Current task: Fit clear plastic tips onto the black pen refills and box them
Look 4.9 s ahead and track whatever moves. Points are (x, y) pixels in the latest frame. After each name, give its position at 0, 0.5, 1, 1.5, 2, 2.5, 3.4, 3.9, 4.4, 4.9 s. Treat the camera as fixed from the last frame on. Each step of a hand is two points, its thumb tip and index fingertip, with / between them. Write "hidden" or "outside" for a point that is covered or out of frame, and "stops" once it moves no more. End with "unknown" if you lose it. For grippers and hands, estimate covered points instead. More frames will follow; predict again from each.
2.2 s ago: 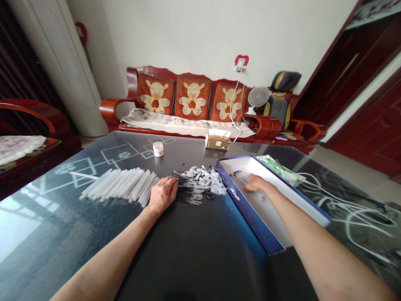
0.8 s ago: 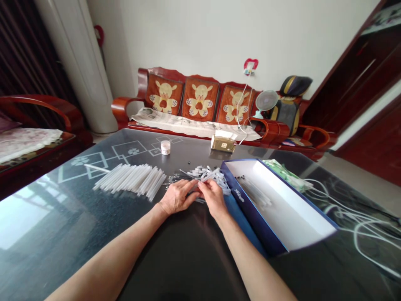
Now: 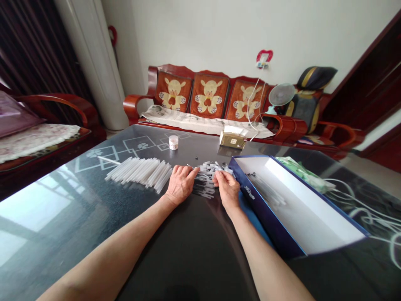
translucent white pen: (216, 173) (206, 172) (197, 174) (194, 173) (193, 174) (192, 176) stops
left hand: (194, 175)/(200, 170) (206, 178)/(207, 174) (208, 177)/(204, 175) (207, 176)/(202, 175) (208, 177)/(203, 173) (207, 176)/(203, 174) stops
right hand: (217, 171)/(215, 172) (214, 173)/(213, 177) (213, 174)/(211, 176) (212, 174)/(212, 172) (212, 174)/(210, 176) (211, 176)/(211, 172) (211, 177)/(209, 174) (209, 177)/(208, 174) (229, 174)/(226, 176) (210, 177)/(206, 174)

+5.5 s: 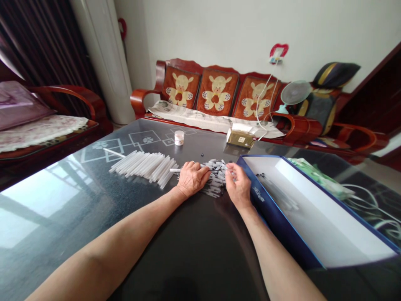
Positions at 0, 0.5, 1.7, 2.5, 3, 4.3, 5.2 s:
translucent white pen: (189, 171) (188, 167) (201, 171) (211, 173) (199, 171) (152, 151) hidden
left hand: (209, 173)/(207, 171) (202, 167)/(208, 161) (211, 173)/(214, 169) (217, 175)/(218, 176) (214, 167)/(212, 175) (163, 147)/(160, 150) (214, 182)/(212, 182)
right hand: (227, 171)/(226, 167) (224, 173)/(221, 171) (224, 168)/(221, 167) (224, 166)/(220, 170) (247, 161)/(244, 159) (229, 174)/(225, 170) (227, 175)/(222, 172)

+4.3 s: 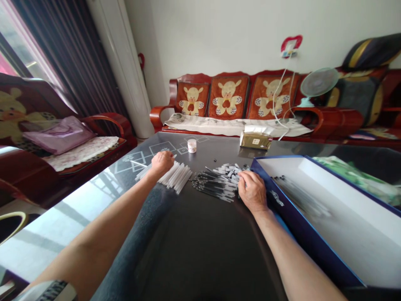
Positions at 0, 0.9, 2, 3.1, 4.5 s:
translucent white pen: hidden hidden hidden (240, 165) (208, 176)
left hand: (177, 155)/(175, 159) (227, 186)/(225, 187) (226, 184)/(225, 185) (231, 188)/(230, 170) (224, 176)/(221, 174)

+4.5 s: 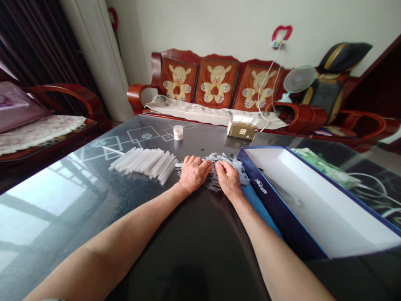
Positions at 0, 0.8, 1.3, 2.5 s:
right hand: (217, 164)/(214, 165) (217, 164)/(215, 167) (217, 165)/(215, 166) (228, 167)/(225, 165)

